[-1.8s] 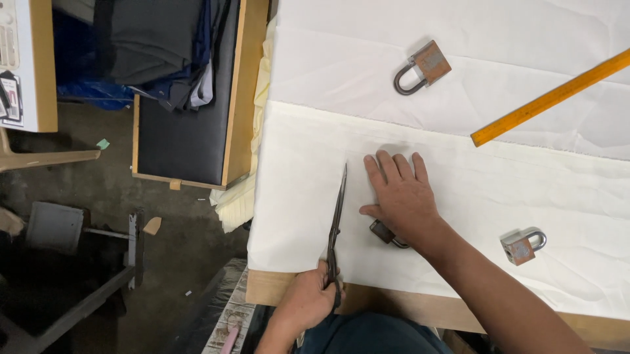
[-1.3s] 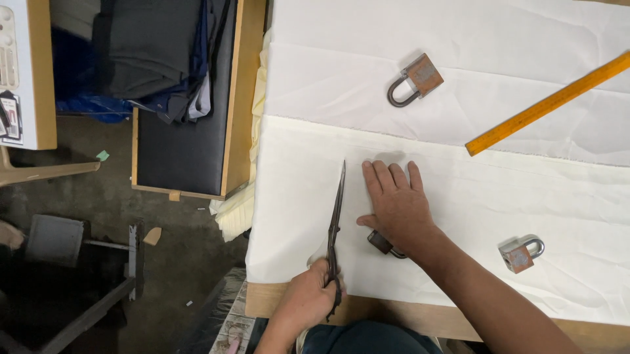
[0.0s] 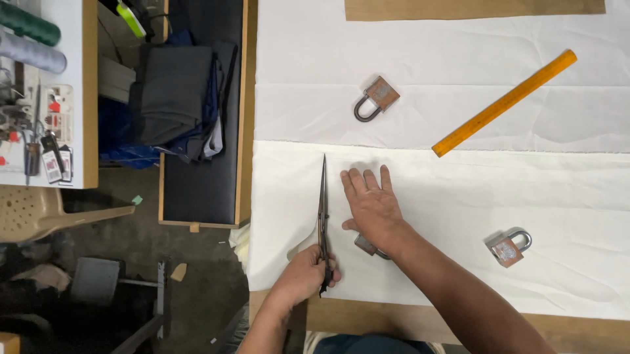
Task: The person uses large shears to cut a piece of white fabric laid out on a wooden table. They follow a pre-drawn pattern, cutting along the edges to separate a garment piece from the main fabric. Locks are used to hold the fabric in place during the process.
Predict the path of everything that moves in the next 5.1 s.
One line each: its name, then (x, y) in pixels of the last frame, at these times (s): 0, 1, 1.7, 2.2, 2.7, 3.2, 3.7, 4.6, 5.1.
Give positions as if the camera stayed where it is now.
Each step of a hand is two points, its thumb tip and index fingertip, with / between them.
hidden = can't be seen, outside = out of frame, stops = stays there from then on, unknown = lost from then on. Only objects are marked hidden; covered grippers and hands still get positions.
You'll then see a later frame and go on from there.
large metal shears with black handles: (323, 218) (312, 212) (317, 210) (271, 182) (268, 144) (273, 140) (273, 142) (297, 143) (311, 148)
rusty padlock: (369, 246) (359, 218) (280, 153) stops
left hand: (322, 265)/(333, 264) (313, 247)/(322, 255) (317, 250)/(324, 251) (235, 214)/(239, 227) (221, 156)/(210, 147) (226, 144)/(218, 137) (227, 147)/(219, 135) (254, 147)/(250, 151) (268, 153)/(262, 144)
right hand: (344, 225)/(344, 173) (347, 222)/(357, 196) (330, 171)/(332, 156) (328, 210)/(336, 174) (329, 206)/(338, 168) (329, 201)/(339, 165) (330, 201)/(340, 165) stops

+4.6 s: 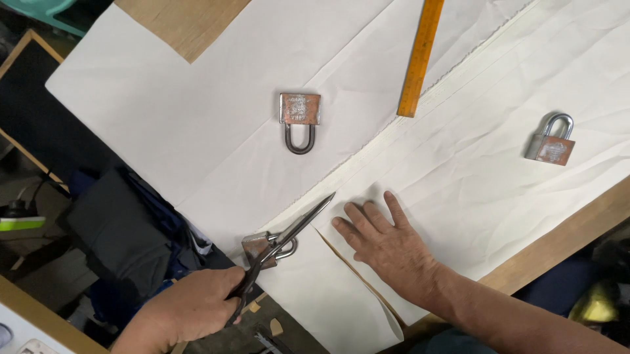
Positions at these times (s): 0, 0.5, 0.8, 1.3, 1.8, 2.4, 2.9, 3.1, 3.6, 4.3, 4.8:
large metal shears with black handles: (275, 246) (291, 234) (300, 228) (323, 212) (343, 195) (365, 178) (387, 162) (391, 157) (407, 141) (448, 116) (469, 96)
left hand: (242, 300)/(243, 308) (259, 286)/(246, 287) (265, 283)/(258, 286) (287, 264)/(286, 267) (307, 247)/(307, 250) (329, 229)/(332, 237) (356, 214)/(353, 215) (359, 209)/(356, 210) (378, 189)/(374, 191) (419, 160)/(418, 168) (443, 136)/(440, 147)
right hand: (357, 255)/(335, 218) (358, 256)/(337, 218) (358, 256)/(338, 219) (359, 256)/(340, 218) (365, 248)/(340, 218) (362, 244)/(343, 217) (363, 237)/(349, 211) (363, 234)/(350, 212) (369, 216)/(359, 204) (512, 137)/(529, 99) (561, 76)/(599, 27)

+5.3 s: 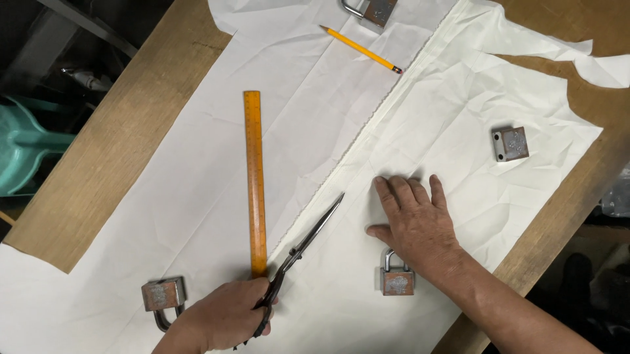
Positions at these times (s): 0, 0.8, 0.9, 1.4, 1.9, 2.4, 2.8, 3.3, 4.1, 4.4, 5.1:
large metal shears with black handles: (294, 255) (315, 229) (318, 226) (332, 214) (341, 219) (303, 188) (286, 193) (287, 181) (323, 131) (326, 126) (359, 104)
left hand: (259, 310)/(264, 316) (284, 276)/(294, 284) (289, 276)/(298, 281) (304, 262)/(314, 270) (320, 270)/(323, 277) (252, 226)/(252, 222) (223, 225)/(225, 223) (219, 192)/(234, 183) (244, 107)/(274, 111) (244, 98)/(272, 108) (297, 46)/(308, 73)
right hand: (368, 228)/(380, 179) (368, 228)/(380, 177) (369, 228)/(381, 177) (370, 227)/(383, 176) (374, 228)/(385, 178) (375, 229)/(387, 173) (373, 222)/(385, 171) (374, 221)/(384, 169) (381, 213)/(385, 172) (379, 221)/(383, 174) (383, 225)/(385, 174)

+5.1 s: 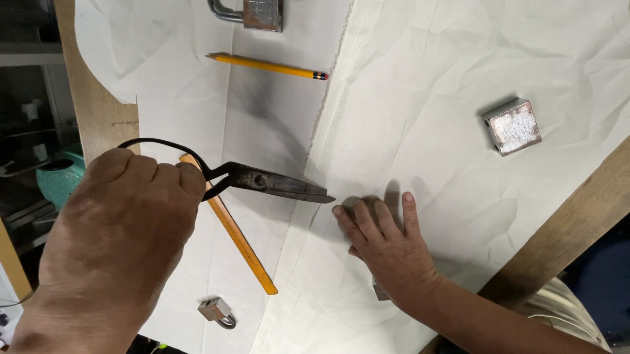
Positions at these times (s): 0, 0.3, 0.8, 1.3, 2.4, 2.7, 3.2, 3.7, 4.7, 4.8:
large metal shears with black handles: (256, 181) (256, 181) (256, 187) (257, 184) (254, 218) (254, 220) (258, 222) (259, 219) (269, 219) (269, 219)
left hand: (138, 185)/(167, 203) (150, 179)/(180, 177) (137, 203)/(182, 191) (143, 186)/(174, 203) (192, 263)/(201, 255) (194, 265)/(203, 254) (197, 263)/(207, 258) (194, 262)/(210, 250) (202, 262)/(217, 254) (205, 262)/(218, 256)
right hand: (355, 247)/(337, 207) (355, 248)/(336, 208) (352, 247)/(336, 208) (353, 247)/(336, 207) (345, 246)/(334, 208) (346, 247)/(333, 208) (341, 247)/(346, 209) (340, 245)/(345, 209) (366, 239)/(369, 204) (366, 238)/(368, 204)

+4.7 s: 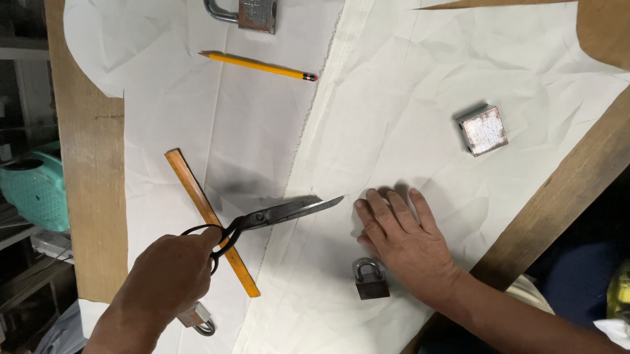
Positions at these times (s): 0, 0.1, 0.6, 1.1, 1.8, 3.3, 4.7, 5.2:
large metal shears with black handles: (260, 218) (260, 218) (267, 220) (272, 221) (282, 228) (298, 235) (314, 245) (317, 244)
left hand: (191, 260)/(207, 252) (194, 260)/(207, 254) (201, 263)/(216, 256) (216, 265)/(225, 262) (234, 276)/(240, 275) (261, 290)/(267, 285) (295, 301)/(300, 298) (296, 300)/(298, 299)
right hand: (356, 235)/(360, 201) (356, 234)/(359, 201) (357, 232)/(359, 201) (355, 229)/(360, 196) (359, 227)/(359, 194) (376, 210)/(373, 184) (381, 205)/(377, 179) (380, 206)/(377, 180)

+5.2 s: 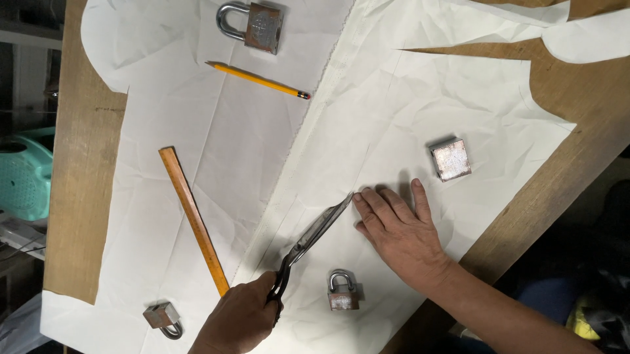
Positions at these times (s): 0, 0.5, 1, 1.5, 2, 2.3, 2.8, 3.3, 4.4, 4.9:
large metal shears with black handles: (296, 252) (300, 252) (304, 253) (310, 256) (317, 250) (324, 245) (332, 235) (336, 231) (351, 203) (358, 189)
left hand: (270, 303)/(272, 303) (275, 304)/(275, 302) (285, 306)/(288, 304) (290, 307)/(305, 299) (298, 301)/(313, 292) (310, 297)/(319, 287) (324, 287)/(327, 272) (333, 285)/(338, 270) (347, 263)/(353, 250) (350, 251)/(360, 235)
right hand: (357, 220)/(356, 195) (357, 219)/(357, 196) (359, 218)/(357, 195) (363, 220)/(359, 195) (373, 181)/(388, 131) (372, 182)/(389, 129) (374, 181)/(390, 128) (373, 179)/(390, 127) (375, 178)/(399, 118) (384, 161)/(400, 116)

